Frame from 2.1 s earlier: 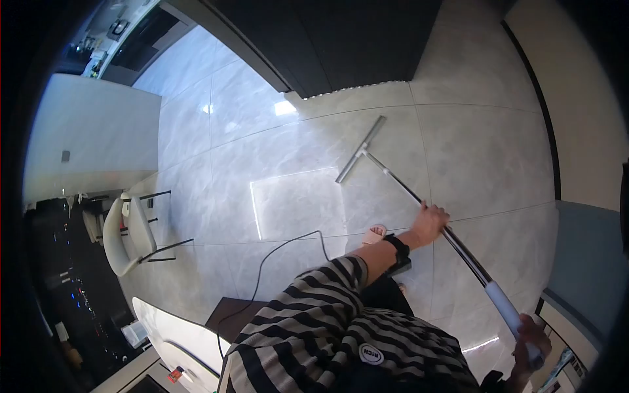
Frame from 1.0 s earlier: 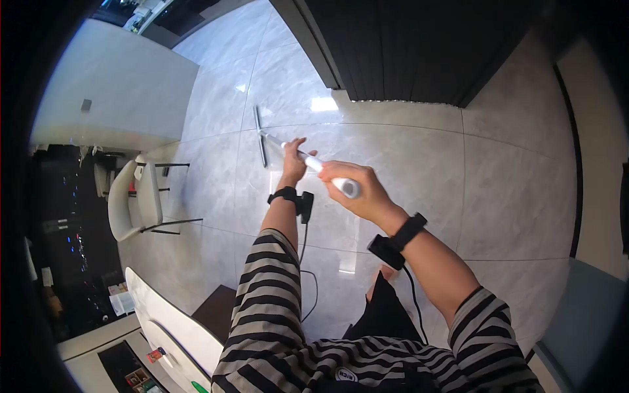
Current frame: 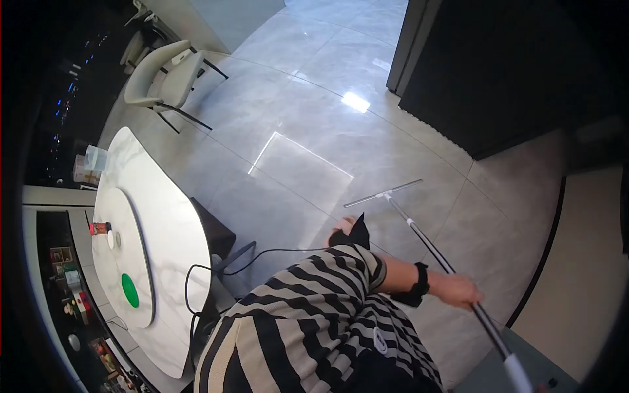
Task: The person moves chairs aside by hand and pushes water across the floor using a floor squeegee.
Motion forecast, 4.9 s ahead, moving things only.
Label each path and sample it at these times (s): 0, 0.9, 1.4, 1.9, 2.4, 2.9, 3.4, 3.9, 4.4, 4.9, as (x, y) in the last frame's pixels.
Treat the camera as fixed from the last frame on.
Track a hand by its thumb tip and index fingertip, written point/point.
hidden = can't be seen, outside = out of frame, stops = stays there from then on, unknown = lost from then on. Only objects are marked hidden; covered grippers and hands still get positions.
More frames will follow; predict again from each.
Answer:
long-handled floor squeegee: (390, 97) outside (291, 2) (322, 30) (361, 59) (368, 94) (428, 243) (362, 148) (290, 110) (398, 299)

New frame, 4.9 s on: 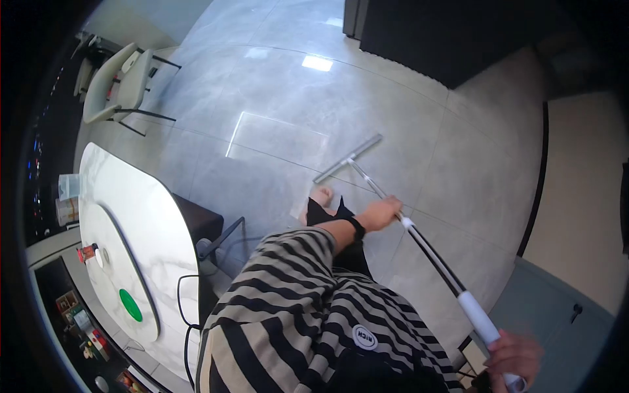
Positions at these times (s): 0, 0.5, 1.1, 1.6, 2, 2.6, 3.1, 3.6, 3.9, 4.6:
long-handled floor squeegee: (405, 221) (441, 151) (475, 182) (526, 222) (514, 182) (462, 373) (511, 341) (550, 227) (545, 264) (478, 385)
left hand: (395, 216)/(395, 210) (417, 149)/(421, 143) (450, 195)/(449, 190) (500, 230)/(502, 227) (487, 188)/(495, 178) (437, 374)/(439, 370) (492, 338)/(493, 333) (537, 210)/(533, 206) (525, 257)/(529, 254) (465, 388)/(467, 385)
right hand: (491, 376)/(495, 369) (516, 263)/(519, 263) (524, 293)/(527, 289) (552, 327)/(553, 326) (514, 247)/(520, 243) outside outside (552, 264)/(555, 265) (540, 312)/(544, 310) outside

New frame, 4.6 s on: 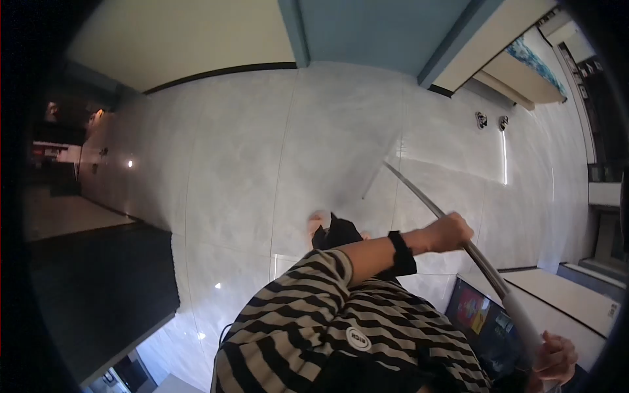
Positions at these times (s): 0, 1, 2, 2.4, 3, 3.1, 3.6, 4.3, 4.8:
long-handled floor squeegee: (450, 226) (468, 179) (490, 247) (497, 316) (301, 275) (295, 271) (433, 290) (332, 360) (267, 387)
left hand: (460, 236)/(454, 231) (461, 213)/(459, 212) (476, 261)/(474, 258) (495, 329)/(492, 322) (311, 248)/(309, 247) (301, 244)/(299, 242) (428, 272)/(424, 271) unknown
right hand: (540, 336)/(541, 336) (534, 277)/(537, 273) (538, 331)/(531, 332) (553, 392)/(549, 390) (379, 338)/(384, 338) (358, 332)/(368, 333) (514, 336)/(513, 336) unknown

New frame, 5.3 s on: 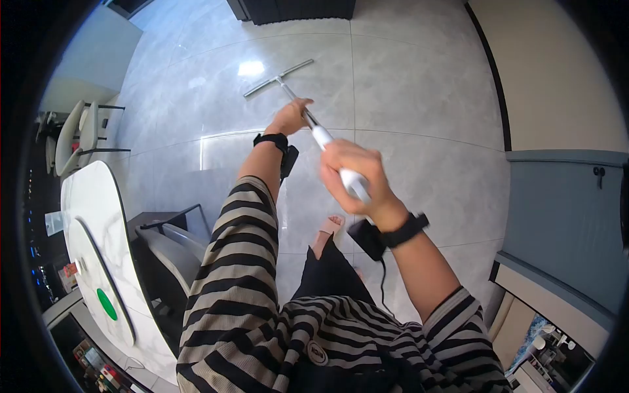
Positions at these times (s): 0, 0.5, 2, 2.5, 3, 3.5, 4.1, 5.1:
long-handled floor squeegee: (301, 108) (409, 297) (189, 176) (347, 323) (377, 387) (328, 341) (284, 365) (298, 350)
beige armchair with black legs: (169, 260) (169, 260) (169, 260) (169, 260) (169, 260) (196, 284) (193, 239) (191, 160)
left hand: (313, 121)/(313, 101) (414, 283)/(405, 278) (226, 167)/(222, 154) (367, 293)/(365, 289) (370, 329)/(365, 311) (187, 347)/(192, 342) (215, 308)/(214, 306) (176, 240)/(179, 244)
right hand: (336, 173)/(339, 173) outside (197, 234)/(201, 234) outside outside outside outside outside

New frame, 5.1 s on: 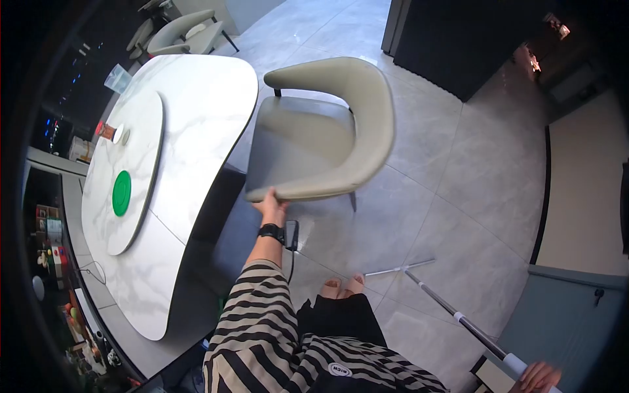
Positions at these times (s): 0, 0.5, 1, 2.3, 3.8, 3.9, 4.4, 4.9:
long-handled floor squeegee: (458, 316) (479, 267) (436, 120) (379, 182) (304, 339) (284, 329) (223, 292) outside
beige armchair with black legs: (321, 133) (307, 98) (257, 73) stops
left hand: (274, 187)/(267, 194) (334, 130)/(343, 112) (307, 77)/(306, 60) (390, 203)/(388, 198) (341, 332)/(338, 328) (323, 322)/(320, 319) (251, 271)/(247, 264) (367, 362)/(362, 361)
right hand: (550, 383)/(540, 388) (592, 319)/(582, 321) unknown

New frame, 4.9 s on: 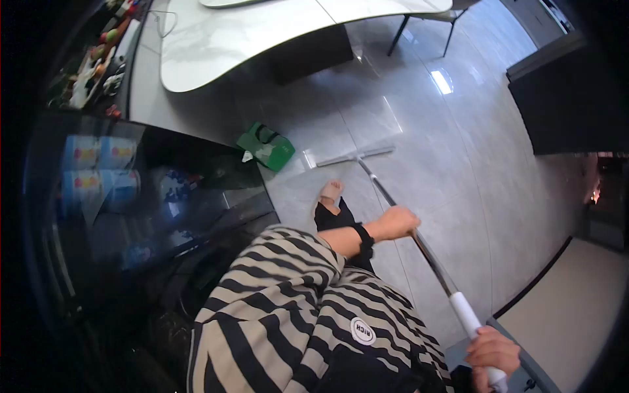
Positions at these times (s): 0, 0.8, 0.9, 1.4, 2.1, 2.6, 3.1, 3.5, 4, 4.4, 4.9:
long-handled floor squeegee: (406, 222) (297, 107) (317, 126) (402, 251) (402, 261) (265, 134) (258, 124) (348, 283) (370, 231) (360, 202) (391, 356)
left hand: (410, 233)/(409, 226) (320, 120)/(316, 118) (343, 140)/(336, 137) (421, 249)/(416, 239) (416, 243)/(416, 235) (298, 140)/(298, 136) (288, 130)/(288, 127) (372, 272)/(364, 268) (374, 210)/(378, 206) (358, 193)/(363, 180) (393, 327)/(394, 325)
right hand: (477, 368)/(478, 364) (351, 162)/(343, 157) (389, 199)/(381, 193) (480, 387)/(480, 377) (492, 392)/(495, 382) (310, 201)/(307, 198) (294, 178)/(289, 178) outside (425, 348)/(424, 350) (401, 299)/(400, 297) outside

